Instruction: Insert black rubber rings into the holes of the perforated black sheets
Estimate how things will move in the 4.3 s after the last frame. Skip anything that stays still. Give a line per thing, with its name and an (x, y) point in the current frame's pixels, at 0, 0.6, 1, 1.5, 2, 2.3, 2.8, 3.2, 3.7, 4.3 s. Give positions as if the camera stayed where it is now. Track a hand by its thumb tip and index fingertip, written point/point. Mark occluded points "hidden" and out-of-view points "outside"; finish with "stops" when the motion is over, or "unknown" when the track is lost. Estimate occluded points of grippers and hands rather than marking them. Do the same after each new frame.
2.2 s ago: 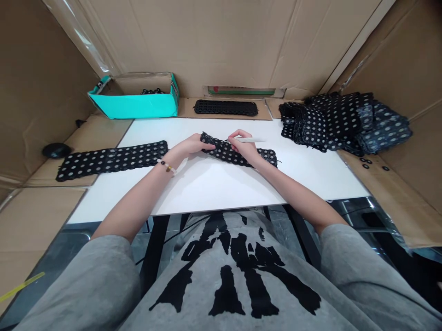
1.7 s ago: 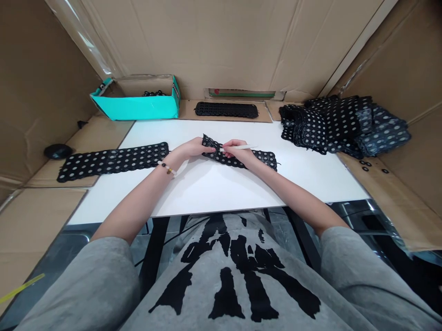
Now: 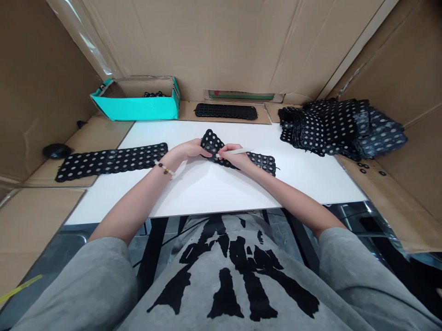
white pen-shaped tool: (235, 152) (235, 153) (238, 149) (239, 150) (238, 150) (238, 150) (241, 151) (229, 170) (227, 168) (224, 164)
left hand: (214, 158)/(213, 153) (212, 153)/(207, 152) (203, 120)/(208, 123) (208, 124)/(212, 115) (201, 130)/(201, 110) (202, 133)/(202, 110) (205, 129)/(212, 118) (216, 146)/(220, 137) (218, 150)/(223, 140) (221, 152)/(225, 139)
right hand: (220, 154)/(220, 156) (219, 154)/(220, 157) (220, 151)/(222, 153) (221, 152)/(222, 154) (221, 151)/(222, 154) (221, 152)/(222, 154) (226, 146)/(220, 151) (217, 155)/(214, 154) (219, 154)/(217, 155) (222, 153)/(221, 156)

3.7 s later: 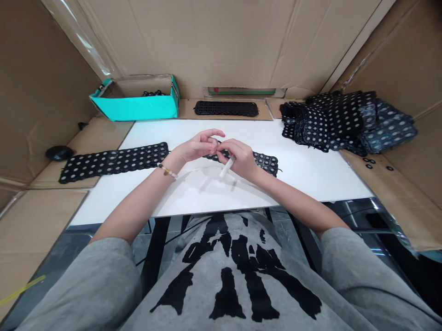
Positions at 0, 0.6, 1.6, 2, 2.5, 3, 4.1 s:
left hand: (217, 149)/(222, 138) (220, 150)/(225, 137) (224, 150)/(229, 138) (222, 147)/(227, 134) (221, 147)/(227, 135) (222, 147)/(226, 135) (220, 138)/(224, 127)
right hand: (218, 152)/(216, 153) (221, 151)/(221, 154) (223, 151)/(225, 154) (224, 150)/(227, 152) (225, 149)/(225, 150) (224, 148)/(223, 150) (225, 149)/(226, 152)

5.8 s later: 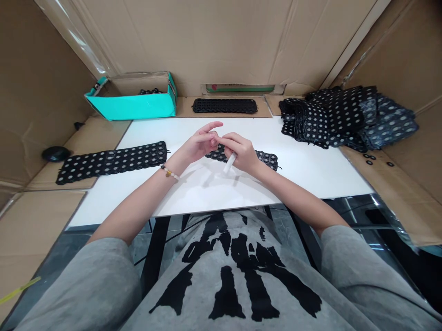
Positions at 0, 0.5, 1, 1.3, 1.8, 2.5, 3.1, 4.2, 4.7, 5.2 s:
white pen-shaped tool: (230, 163) (227, 160) (219, 160) (218, 162) (219, 160) (245, 140) (242, 138) (236, 145) (237, 143) (239, 142)
left hand: (218, 136)/(221, 125) (214, 132)/(212, 111) (200, 137)/(201, 128) (206, 137)/(203, 130) (212, 141)/(209, 140) (215, 148)/(216, 139) (219, 151)/(219, 140) (217, 148)/(214, 143) (209, 137)/(208, 134) (208, 135)/(206, 130)
right hand: (225, 147)/(212, 145) (224, 148)/(217, 153) (221, 161)/(216, 150) (220, 159)/(216, 154) (223, 157)/(216, 154) (234, 127)/(221, 135) (226, 131)/(225, 139) (222, 143)/(222, 149) (221, 141)/(221, 146) (223, 140)/(222, 144)

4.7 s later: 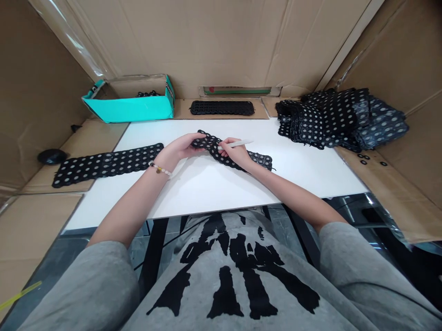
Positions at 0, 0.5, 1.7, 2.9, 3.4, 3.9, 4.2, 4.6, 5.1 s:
white pen-shaped tool: (235, 144) (237, 143) (235, 144) (236, 146) (236, 146) (237, 144) (236, 144) (231, 147) (244, 138)
left hand: (207, 139)/(206, 136) (206, 137)/(204, 132) (215, 151)/(216, 143) (216, 148)/(206, 152) (213, 148)/(206, 152) (214, 147)/(206, 150) (214, 147)/(206, 149) (214, 149)/(205, 148) (214, 146)/(213, 148)
right hand: (219, 143)/(219, 148) (221, 142)/(220, 145) (217, 142)/(218, 149) (219, 144)/(219, 147) (219, 144)/(218, 147) (220, 144)/(219, 147) (220, 144)/(219, 148) (218, 147)/(217, 152) (227, 138)/(226, 141)

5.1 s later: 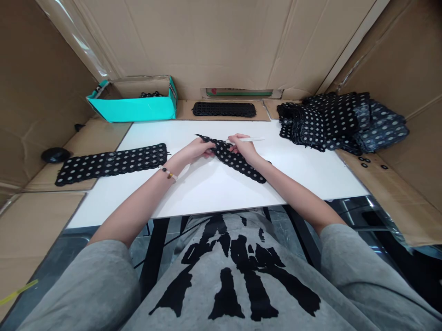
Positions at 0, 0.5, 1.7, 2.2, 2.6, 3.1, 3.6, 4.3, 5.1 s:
white pen-shaped tool: (246, 140) (246, 139) (238, 147) (237, 147) (235, 149) (234, 150) (246, 142) (239, 146) (237, 150)
left hand: (216, 147)/(215, 149) (222, 150)/(218, 148) (220, 148)/(215, 148) (217, 154)/(209, 151) (217, 154)/(205, 147) (215, 151)/(206, 147) (218, 149)/(206, 153) (219, 157)/(211, 154) unknown
right hand: (229, 139)/(228, 142) (228, 139)/(228, 140) (225, 146)/(226, 150) (222, 148)/(223, 152) (222, 150)/(222, 154) (221, 151)/(220, 154) (226, 140)/(227, 144) (225, 148)/(225, 153) (224, 151)/(224, 156)

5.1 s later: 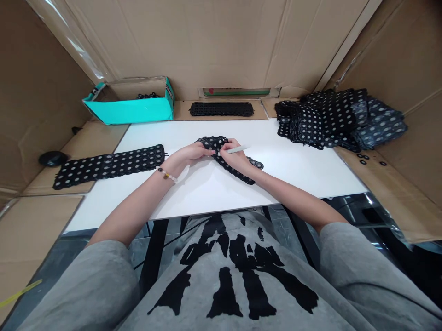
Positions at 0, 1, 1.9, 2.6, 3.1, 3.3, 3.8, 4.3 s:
white pen-shaped tool: (235, 150) (241, 143) (235, 150) (246, 140) (243, 142) (243, 141) (240, 148) (238, 148)
right hand: (221, 151)/(222, 156) (224, 145)/(224, 148) (222, 147)/(224, 151) (227, 139)/(227, 142) (225, 142)/(226, 146) (226, 143)/(226, 146) (225, 145)/(226, 150) (224, 146)/(226, 150)

